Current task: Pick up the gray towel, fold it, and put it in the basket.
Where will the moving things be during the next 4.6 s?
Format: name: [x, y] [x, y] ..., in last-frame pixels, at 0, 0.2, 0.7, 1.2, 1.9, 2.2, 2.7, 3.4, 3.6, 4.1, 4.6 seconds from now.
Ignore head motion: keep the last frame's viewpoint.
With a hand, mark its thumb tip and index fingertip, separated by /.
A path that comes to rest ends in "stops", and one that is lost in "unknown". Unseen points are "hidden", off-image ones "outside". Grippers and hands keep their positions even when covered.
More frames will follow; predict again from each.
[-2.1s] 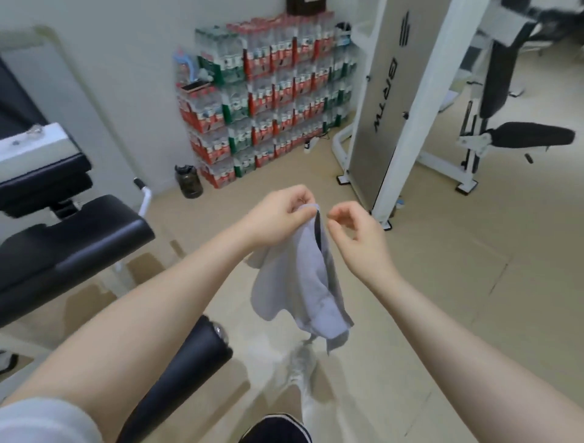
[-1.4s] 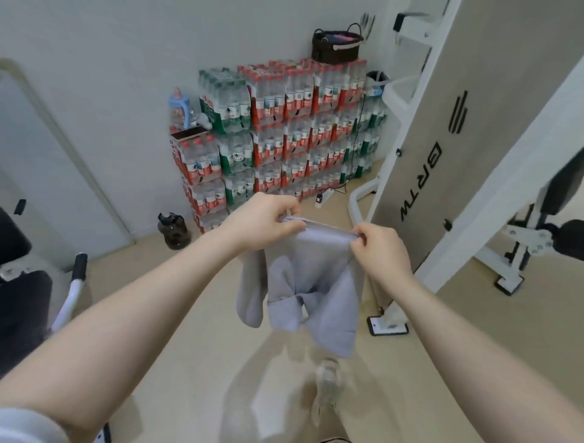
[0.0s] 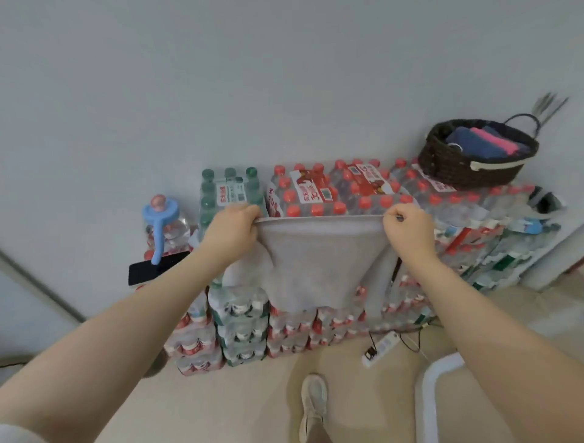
gray towel: [319, 262] [314, 209] [296, 190] [283, 208] [283, 195] [304, 201] [304, 192] [321, 188] [323, 191] [310, 192] [339, 194]
left hand: [246, 222]/[250, 226] [239, 175]/[245, 175] [216, 146]/[215, 143] [318, 176]/[318, 177] [340, 177]/[333, 163] [338, 170]/[328, 155] [357, 168]/[347, 160] [281, 195]/[265, 191] [233, 234]/[209, 221] [233, 230]/[232, 235] [334, 202]/[338, 204]
right hand: [394, 218]/[393, 229] [371, 155]/[364, 159] [330, 150]/[326, 152] [336, 172]/[332, 162] [364, 177]/[360, 173] [390, 155]/[385, 155] [389, 153]/[388, 156] [309, 185]/[302, 185] [282, 203]/[277, 204] [341, 217]/[334, 216] [406, 224]/[408, 229]

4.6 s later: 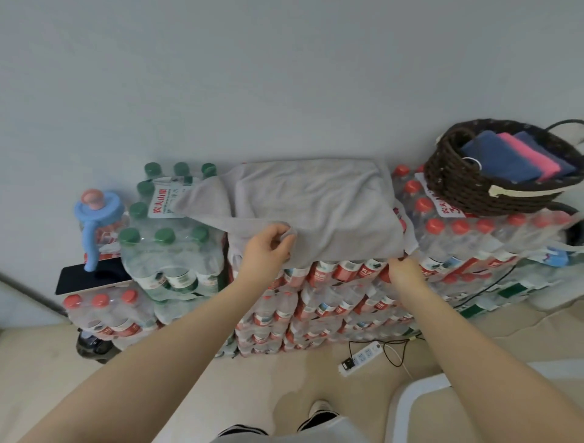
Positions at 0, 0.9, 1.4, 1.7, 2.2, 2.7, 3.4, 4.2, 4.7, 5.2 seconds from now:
gray towel: [315, 208] [299, 197] [287, 200] [285, 203] [287, 207] [302, 222] [271, 236] [309, 272] [320, 228] [316, 221]
left hand: [291, 234]/[293, 240] [315, 211]/[322, 218] [294, 226]/[301, 230] [279, 229]/[290, 233] [287, 234]/[297, 242] [271, 182]/[277, 184] [174, 196]/[190, 193] [241, 221]/[247, 223] [262, 163]/[267, 163] [247, 152]/[257, 155]
right hand: [391, 259]/[395, 264] [334, 227]/[319, 200] [306, 240]/[311, 222] [295, 244]/[286, 236] [291, 256]/[281, 241] [354, 228]/[352, 217] [365, 259]/[364, 244] [411, 218]/[405, 212] [385, 164]/[378, 164] [365, 151]/[365, 166]

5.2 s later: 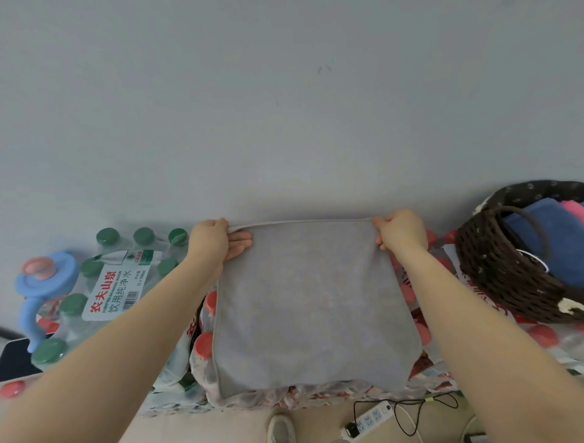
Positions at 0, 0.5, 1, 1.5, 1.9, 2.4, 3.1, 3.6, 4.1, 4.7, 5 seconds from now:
gray towel: [312, 303] [303, 303] [307, 311] [312, 316] [327, 338] [323, 358] [321, 288] [318, 282] [321, 279] [313, 279] [309, 279]
left hand: [223, 221]/[235, 226] [297, 281]/[272, 236] [212, 311]/[210, 294] [230, 379]/[234, 366] [241, 387]/[249, 385] [210, 440]/[244, 392] [247, 265]/[243, 270] [254, 237]/[243, 257] [250, 251]/[245, 252] [221, 254]/[235, 238] [307, 259]/[299, 232]
right hand: [377, 218]/[377, 238] [315, 266]/[320, 234] [401, 311]/[414, 290] [402, 367]/[399, 360] [446, 391]/[439, 384] [476, 393]/[469, 374] [396, 246]/[401, 258] [383, 240]/[380, 244] [384, 230]/[387, 235] [383, 229]/[388, 226] [316, 253]/[315, 230]

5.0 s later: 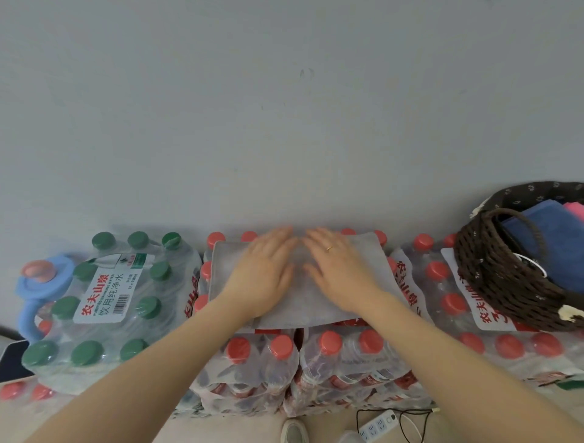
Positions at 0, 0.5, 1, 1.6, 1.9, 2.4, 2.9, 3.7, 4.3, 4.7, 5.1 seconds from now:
gray towel: [299, 283] [309, 283] [329, 275] [345, 278] [312, 275] [321, 271] [316, 270] [362, 270] [378, 278] [534, 220] outside
left hand: [296, 263]/[290, 236] [295, 284]/[264, 231] [373, 286]/[359, 242] [347, 278]/[328, 228] [296, 248]/[280, 227] [305, 250]/[288, 247] [301, 262]/[298, 261] [366, 285]/[368, 251] [358, 257]/[376, 238] [508, 181]/[493, 157] [554, 211]/[566, 207]
right hand: [306, 257]/[306, 234] [372, 259]/[388, 262] [397, 257]/[402, 263] [356, 245]/[358, 228] [326, 249]/[342, 236] [315, 269]/[332, 230] [333, 256]/[340, 249] [370, 283]/[386, 258] [395, 280]/[387, 270] [521, 238]/[554, 210] outside

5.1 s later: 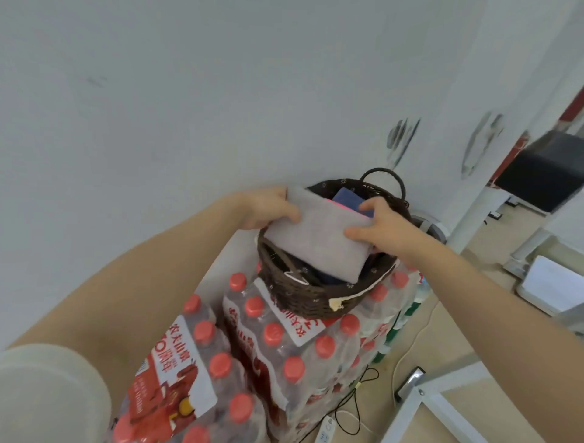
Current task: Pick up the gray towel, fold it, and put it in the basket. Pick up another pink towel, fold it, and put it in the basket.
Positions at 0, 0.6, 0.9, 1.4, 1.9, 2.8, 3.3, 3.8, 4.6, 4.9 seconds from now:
gray towel: [319, 233] [314, 246] [310, 243] [330, 238] [336, 249] stops
left hand: [299, 220]/[308, 213] [297, 241]/[279, 234] [313, 281]/[306, 277] [321, 264]/[301, 271] [120, 364]/[123, 359] unknown
right hand: [343, 231]/[356, 210] [334, 268]/[304, 252] [311, 280]/[283, 253] [301, 260]/[295, 250] [149, 324]/[151, 326] unknown

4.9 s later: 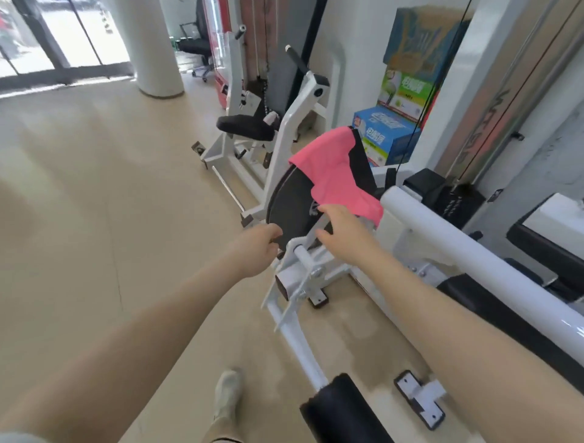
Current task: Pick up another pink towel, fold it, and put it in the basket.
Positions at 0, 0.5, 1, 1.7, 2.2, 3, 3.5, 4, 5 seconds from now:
pink towel: [335, 174] [336, 166] [322, 159] [318, 257] outside hidden hidden hidden hidden
left hand: [271, 238]/[278, 230] [284, 176]/[287, 170] [291, 179]/[290, 176] [345, 207]/[346, 207] unknown
right hand: [318, 226]/[317, 203] [304, 159]/[322, 151] [317, 139]/[314, 138] [368, 211]/[358, 203] unknown

